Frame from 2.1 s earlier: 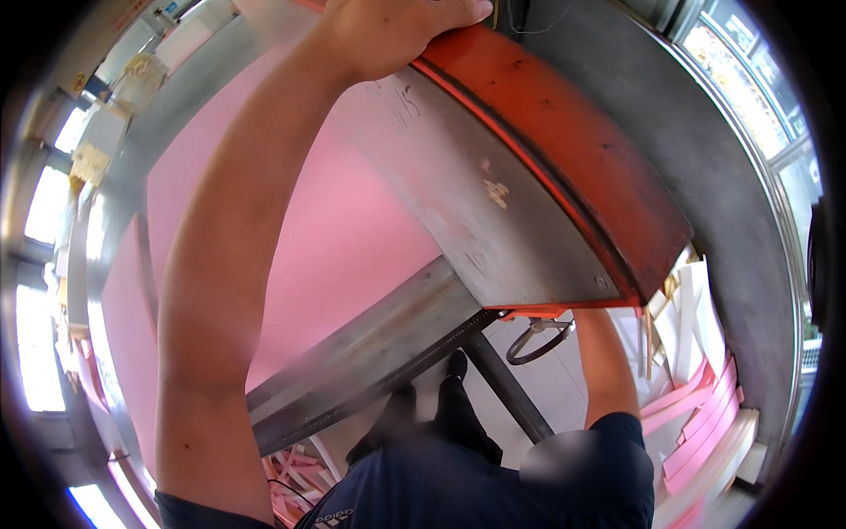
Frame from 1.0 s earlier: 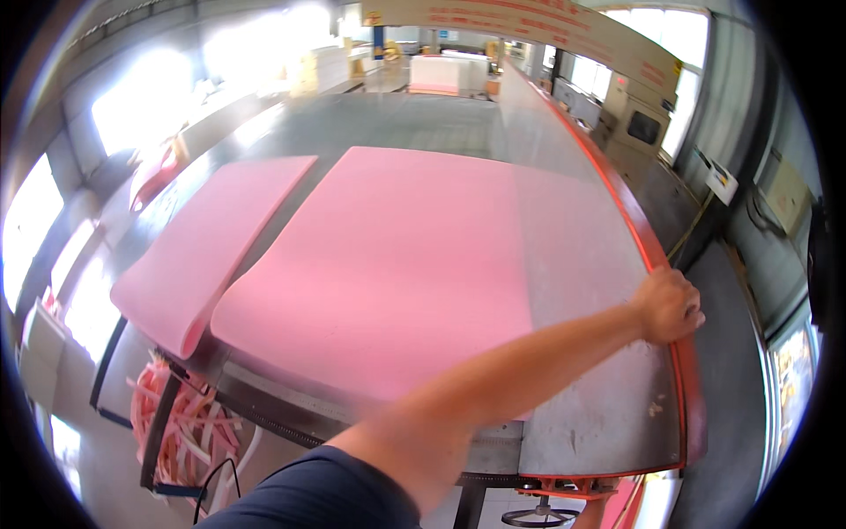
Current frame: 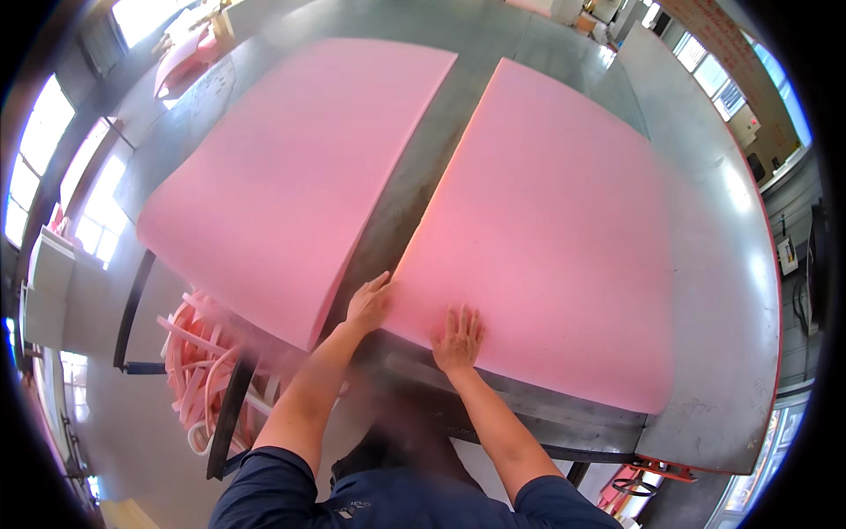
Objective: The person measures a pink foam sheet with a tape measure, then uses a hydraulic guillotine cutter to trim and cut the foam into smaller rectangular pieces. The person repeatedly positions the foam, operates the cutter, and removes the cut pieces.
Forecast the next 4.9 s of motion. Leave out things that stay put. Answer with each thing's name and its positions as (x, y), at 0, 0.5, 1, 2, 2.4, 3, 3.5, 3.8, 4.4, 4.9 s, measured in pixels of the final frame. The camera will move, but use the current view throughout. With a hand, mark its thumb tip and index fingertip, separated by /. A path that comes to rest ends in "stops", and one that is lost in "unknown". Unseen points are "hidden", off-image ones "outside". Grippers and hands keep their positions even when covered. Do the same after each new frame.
wide pink foam sheet: (549, 225) (527, 221) (548, 199) (558, 221) (561, 238) (568, 238) (567, 232) (564, 219) (574, 190) (584, 163)
grey sliding cutter table: (443, 126) (443, 126) (443, 126) (452, 83) (455, 105) (472, 112) (472, 102) (472, 92) (492, 76) (506, 53)
left hand: (390, 301)/(395, 281) (386, 326)/(391, 300) (386, 332)/(390, 306) (389, 328)/(392, 305) (389, 325)/(393, 303) (386, 312)/(393, 292) (388, 294)/(396, 273) (388, 280)/(397, 260) (413, 229)/(421, 212) (419, 192)/(425, 179)
right hand: (436, 329)/(454, 305) (431, 343)/(447, 323) (430, 345)/(447, 326) (432, 347)/(449, 328) (432, 349)/(451, 330) (435, 339)/(453, 320) (438, 321)/(456, 302) (438, 307)/(456, 289) (460, 257)/(477, 241) (469, 213)/(485, 200)

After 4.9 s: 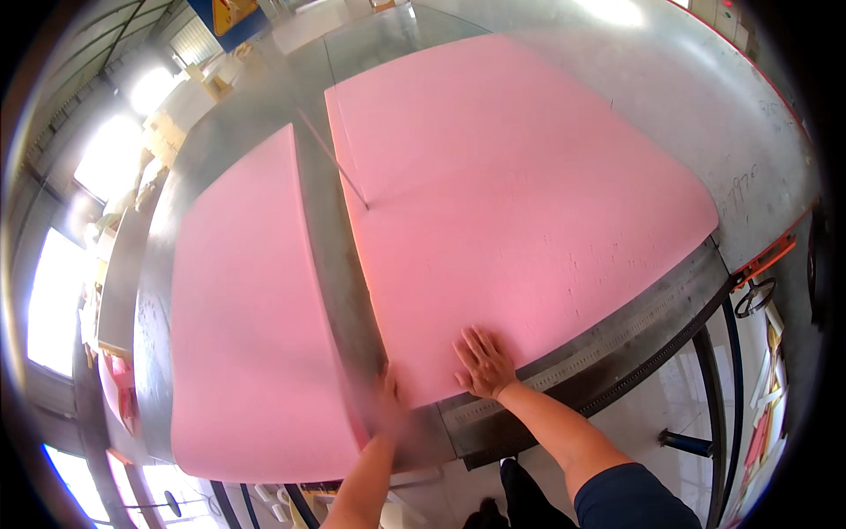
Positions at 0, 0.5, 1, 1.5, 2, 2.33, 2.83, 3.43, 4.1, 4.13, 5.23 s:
wide pink foam sheet: (502, 192) (485, 151) (464, 135) (451, 129) (442, 126) (443, 120) (440, 119) (433, 117) (429, 101) (429, 100) (412, 91)
pink foam offcut strips: hidden hidden hidden hidden hidden hidden hidden (359, 145) (351, 140) (349, 140) (335, 139)
grey sliding cutter table: (317, 165) (327, 141) (332, 135) (338, 133) (339, 134) (340, 130) (338, 130) (335, 130) (327, 110) (325, 109) (300, 103)
left hand: (399, 389)/(391, 371) (378, 317)/(371, 298) (362, 258)/(359, 240) (354, 222)/(352, 210) (354, 206)/(352, 199) (355, 200)/(354, 192) (355, 197)/(353, 187) (358, 199)/(352, 185) (361, 207)/(350, 192) (361, 208)/(349, 193) (362, 233)/(343, 216)
right hand: (460, 371)/(460, 343) (436, 300)/(436, 272) (413, 241)/(415, 217) (399, 207)/(401, 188) (395, 189)/(398, 173) (396, 183)/(399, 168) (395, 181)/(398, 166) (394, 182)/(398, 164) (394, 186)/(398, 167) (394, 187)/(397, 168) (392, 209)/(396, 189)

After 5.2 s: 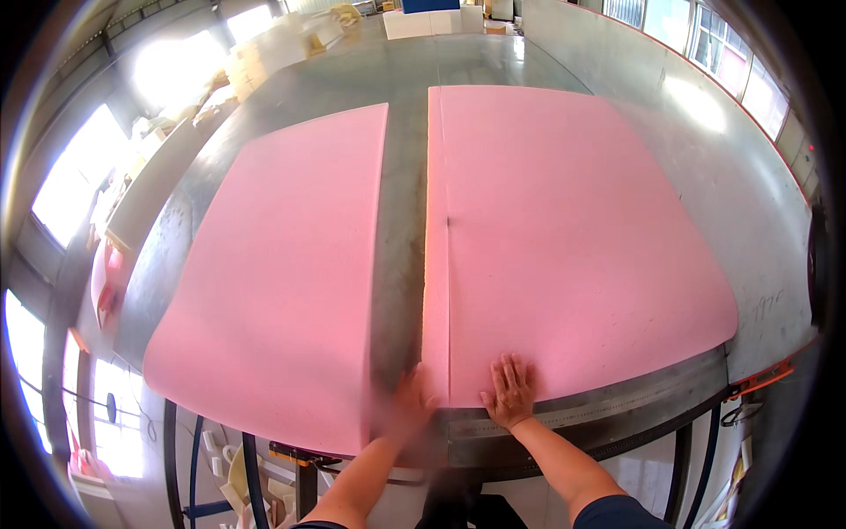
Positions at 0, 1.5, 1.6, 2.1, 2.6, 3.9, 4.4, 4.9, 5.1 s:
wide pink foam sheet: (568, 231) (548, 216) (550, 214) (561, 211) (583, 226) hidden hidden hidden hidden
pink foam offcut strips: (438, 245) (428, 245) (431, 243) (441, 235) (460, 258) hidden hidden hidden hidden
grey sliding cutter table: (404, 165) (369, 151) (374, 145) (409, 129) (280, 236) stops
left hand: (434, 398)/(418, 368) (440, 414)/(433, 392) (441, 414)/(434, 391) (451, 415)/(443, 393) (476, 446)/(469, 426) unknown
right hand: (483, 392)/(496, 364) (490, 399)/(499, 371) (492, 399)/(501, 371) (505, 400)/(513, 371) (530, 428)/(538, 399) unknown

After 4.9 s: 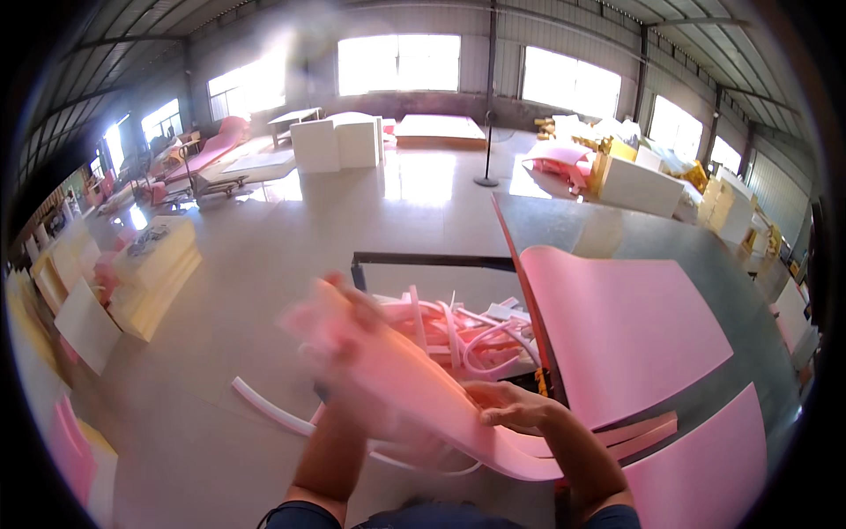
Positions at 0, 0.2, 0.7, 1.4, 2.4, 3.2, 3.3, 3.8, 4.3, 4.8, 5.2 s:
wide pink foam sheet: (707, 469) (707, 469) (707, 469) (707, 469) (707, 469) (707, 469) (707, 469) (707, 469) (707, 469) (723, 497) (735, 501)
pink foam offcut strips: (443, 410) (407, 382) (449, 334) (468, 334) (496, 264) (409, 251) (400, 247) (447, 250) hidden hidden hidden
left hand: (341, 356)/(336, 276) (254, 264)/(247, 226) (320, 204)/(327, 177) (450, 325)/(456, 317) (478, 292)/(494, 279) (372, 202)/(368, 206) (350, 208)/(346, 215) (279, 203)/(274, 206) (418, 297)/(415, 273) (482, 372)/(483, 355) (567, 418)/(570, 409)
right hand: (481, 422)/(455, 393) (492, 441)/(466, 427) (515, 395)/(463, 369) (473, 339)/(475, 331) (444, 205)/(468, 175) (463, 289)/(464, 295) (469, 267)/(466, 276) (503, 233)/(502, 237) (489, 378)/(497, 376) outside outside

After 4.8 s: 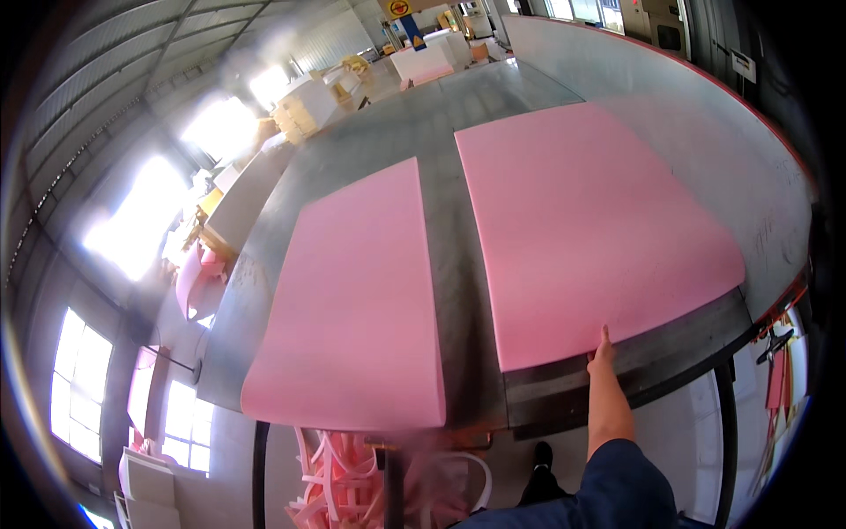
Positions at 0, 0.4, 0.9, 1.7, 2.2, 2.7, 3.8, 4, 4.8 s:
wide pink foam sheet: (588, 225) (603, 213) (623, 335) hidden hidden hidden hidden hidden hidden
left hand: (367, 499)/(350, 493) (426, 423)/(417, 413) (461, 294)/(502, 292) unknown
right hand: (604, 326)/(597, 339) (598, 306)/(601, 309) (734, 460)/(738, 455) unknown

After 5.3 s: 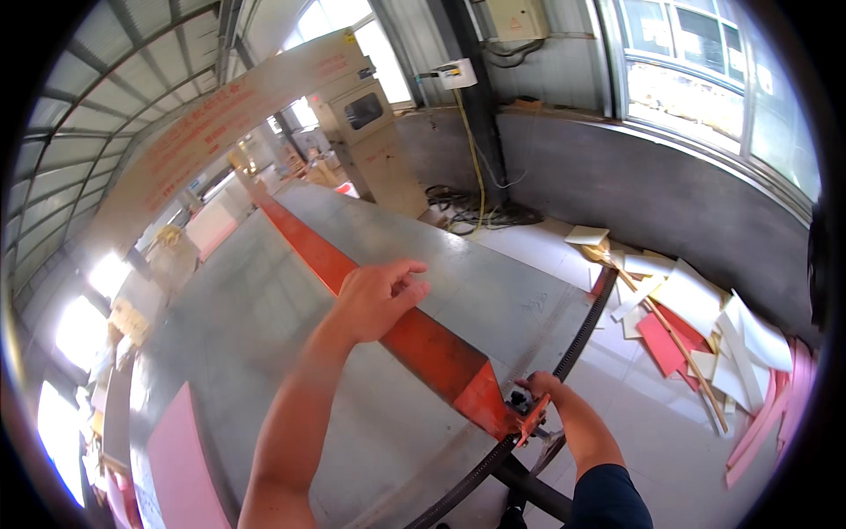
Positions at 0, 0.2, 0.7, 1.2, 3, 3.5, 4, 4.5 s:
narrower pink foam sheet: (182, 469) (182, 469) (182, 469) (182, 469) (182, 469) (171, 526) (176, 511) (187, 498)
orange and grey metal guide fence: (370, 298) (363, 310) (405, 323) (453, 316) (274, 285) stops
metal handwheel: (547, 447) (558, 448) (564, 446) (552, 463) hidden hidden hidden outside
left hand: (431, 289)/(426, 268) (432, 294)/(427, 276) (433, 290)/(424, 279) (408, 298)/(399, 303) outside outside outside outside
right hand: (521, 382)/(535, 389) (507, 401)/(522, 401) (559, 400)/(566, 409) (541, 457)/(553, 463) (469, 519)/(477, 509) outside (271, 524)/(283, 522) (280, 486)/(287, 480)

